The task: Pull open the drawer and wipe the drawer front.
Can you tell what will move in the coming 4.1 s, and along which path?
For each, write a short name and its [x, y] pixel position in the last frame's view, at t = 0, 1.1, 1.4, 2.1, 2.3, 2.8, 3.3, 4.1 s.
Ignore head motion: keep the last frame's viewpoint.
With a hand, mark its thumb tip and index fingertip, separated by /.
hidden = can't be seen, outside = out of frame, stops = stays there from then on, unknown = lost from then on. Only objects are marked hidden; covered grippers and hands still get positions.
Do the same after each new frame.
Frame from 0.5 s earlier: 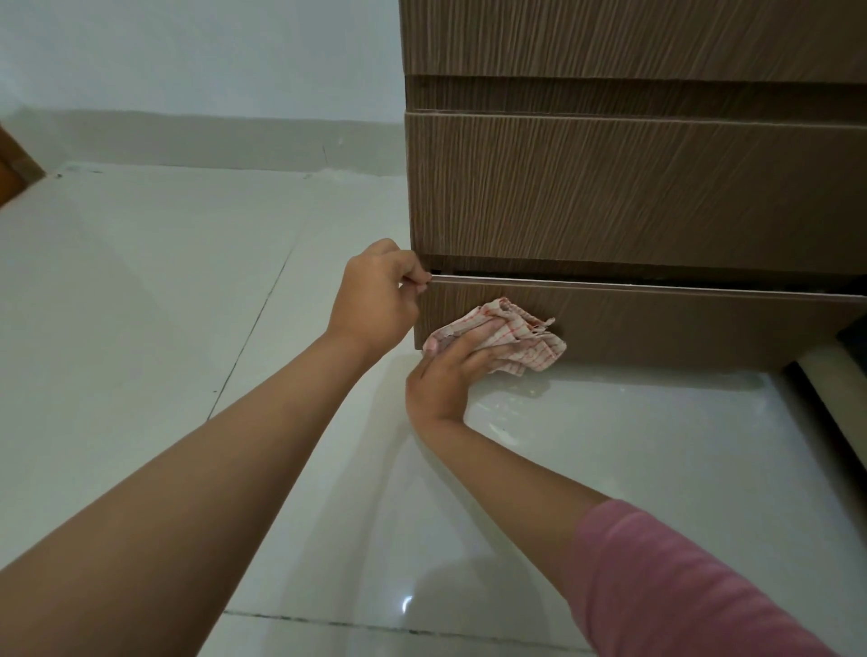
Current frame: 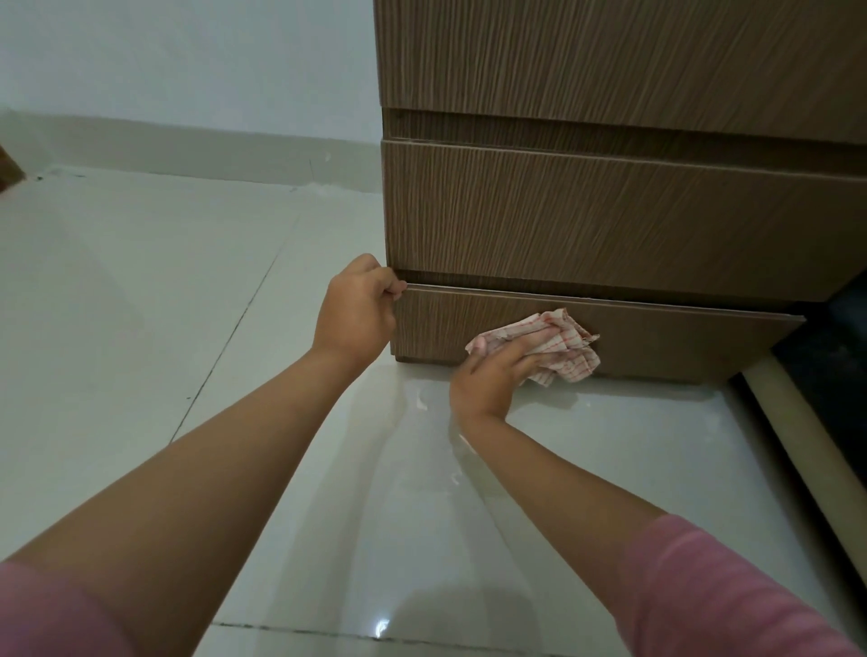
pink checkered cloth: [542, 347] [498, 340] [488, 345] outside hidden hidden hidden outside
brown wooden drawer: [583, 336] [615, 345] [615, 345] [615, 345] hidden hidden hidden hidden
left hand: [381, 292]/[396, 294] [428, 319]/[411, 273] [472, 307]/[487, 273] outside unknown
right hand: [484, 333]/[550, 331] [505, 331]/[513, 313] [497, 322]/[491, 298] [715, 2]/outside unknown

